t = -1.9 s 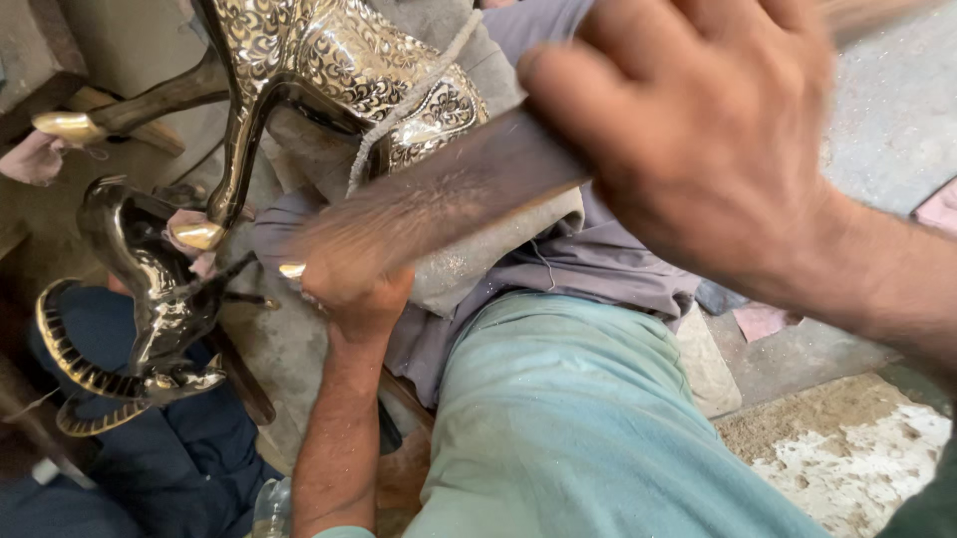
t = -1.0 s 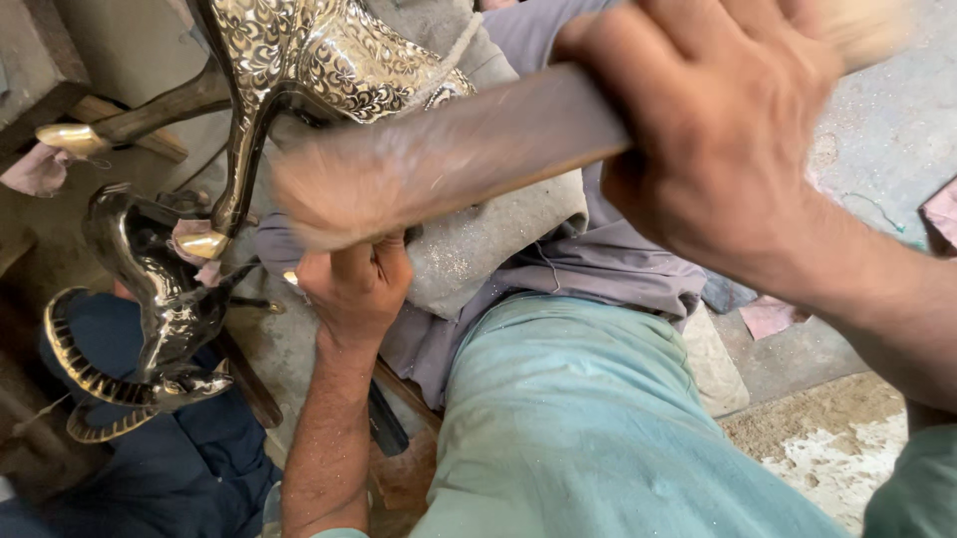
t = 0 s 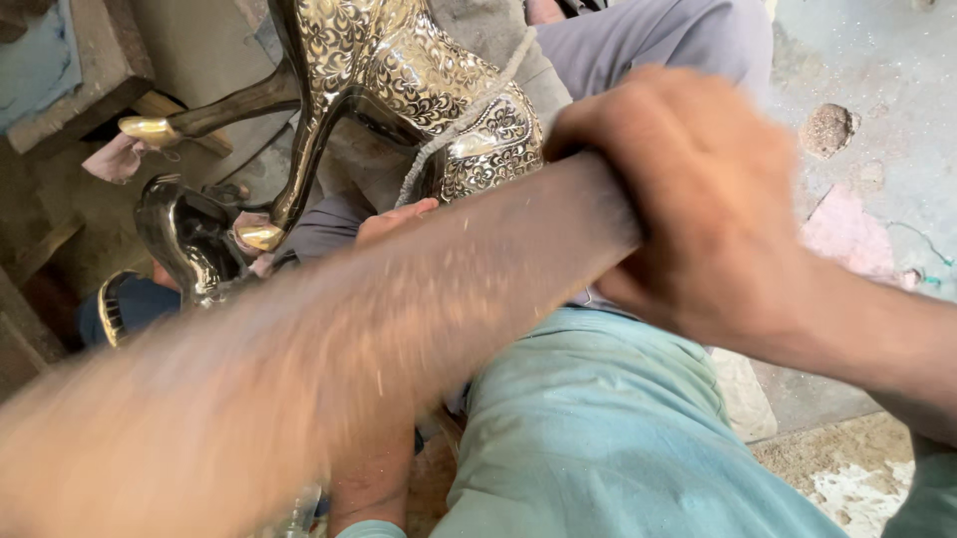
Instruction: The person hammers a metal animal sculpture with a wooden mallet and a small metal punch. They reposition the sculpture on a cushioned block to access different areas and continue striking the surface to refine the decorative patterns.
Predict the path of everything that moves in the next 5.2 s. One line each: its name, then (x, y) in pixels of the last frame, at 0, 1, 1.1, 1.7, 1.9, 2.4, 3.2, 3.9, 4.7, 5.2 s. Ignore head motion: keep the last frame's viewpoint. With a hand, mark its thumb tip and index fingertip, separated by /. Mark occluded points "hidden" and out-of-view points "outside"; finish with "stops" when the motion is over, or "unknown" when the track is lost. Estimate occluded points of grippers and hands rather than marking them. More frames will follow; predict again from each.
wooden mallet stick: (464, 276) (482, 203) (471, 200) (495, 216) (512, 211) (575, 143) (617, 152) (620, 210) (598, 102) (609, 123)
small metal punch: hidden hidden hidden hidden hidden hidden (442, 226) (420, 227) (393, 229) hidden
left hand: (426, 219)/(408, 212) (419, 240)/(423, 231) (432, 237)/(421, 229) (418, 245)/(409, 229) (418, 249)/(410, 222) (423, 227)/(414, 197) (451, 228)/(445, 213) (424, 243)/(440, 213) (433, 212)/(397, 211) (414, 229)/(415, 213)
right hand: (564, 207)/(577, 152) (553, 176)/(536, 132) (576, 179)/(553, 129) (599, 193)/(580, 132) (609, 179)/(595, 126) (639, 177)/(628, 128) (641, 214)/(657, 152) (667, 229)/(669, 173) (663, 123)/(629, 36) (559, 95)/(545, 50)

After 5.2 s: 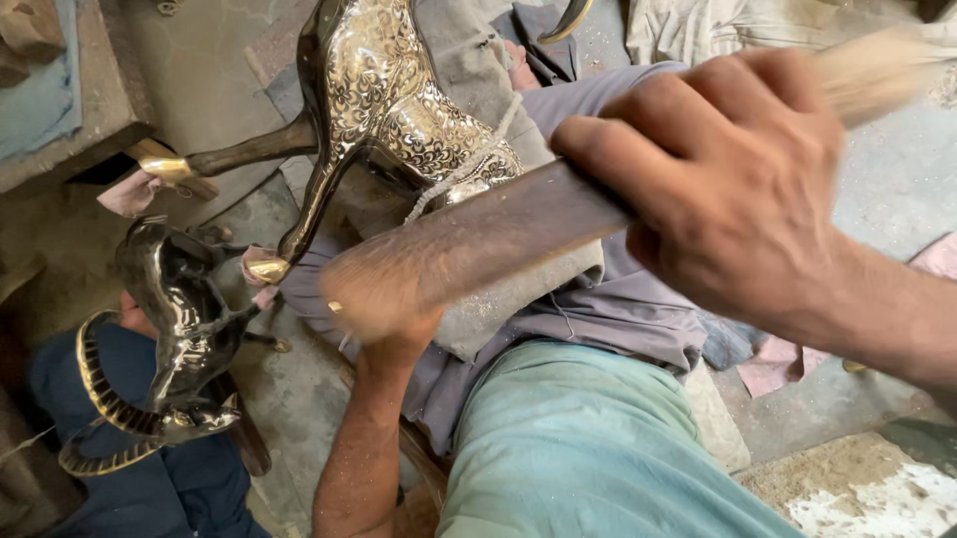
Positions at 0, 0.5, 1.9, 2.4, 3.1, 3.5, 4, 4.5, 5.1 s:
wooden mallet stick: (613, 182) (565, 186) (629, 173) (630, 178) (632, 201) (638, 203) (639, 187) (619, 184) (633, 194)
small metal punch: hidden hidden (368, 238) hidden hidden hidden (422, 239) (425, 241) (429, 244)
left hand: (418, 272)/(420, 257) (417, 265)/(412, 245) (414, 237)/(377, 215) (439, 248)/(429, 234) (438, 249)/(434, 241) (439, 249)/(432, 231) (433, 240)/(422, 226) (446, 248)/(427, 232) (444, 256)/(436, 233)
right hand: (572, 161)/(567, 129) (597, 179)/(582, 136) (667, 165)/(635, 132) (643, 193)/(616, 126) (636, 194)/(622, 169) (661, 201)/(639, 164) (673, 175)/(643, 151) (640, 192)/(614, 137) (634, 207)/(614, 152)

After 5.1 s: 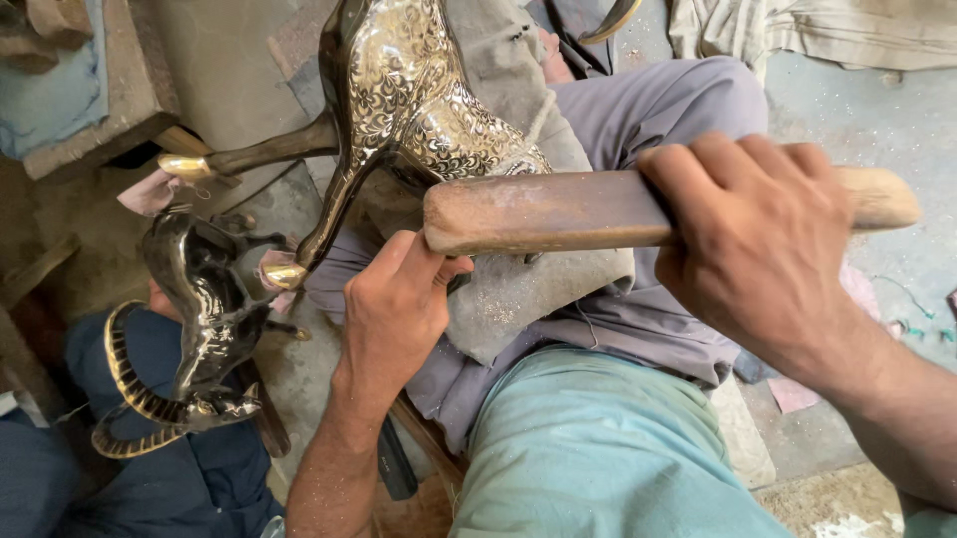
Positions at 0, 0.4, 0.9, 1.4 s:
wooden mallet stick: (670, 208) (635, 208) (765, 311) hidden
small metal punch: (447, 244) (450, 246) (326, 389) (383, 339)
left hand: (461, 257)/(455, 234) (448, 257)/(451, 227) (352, 375)/(322, 371) (398, 337)/(388, 334)
right hand: (669, 221)/(653, 162) (660, 235)/(655, 165) (733, 314)/(772, 299) (703, 174)/(718, 108)

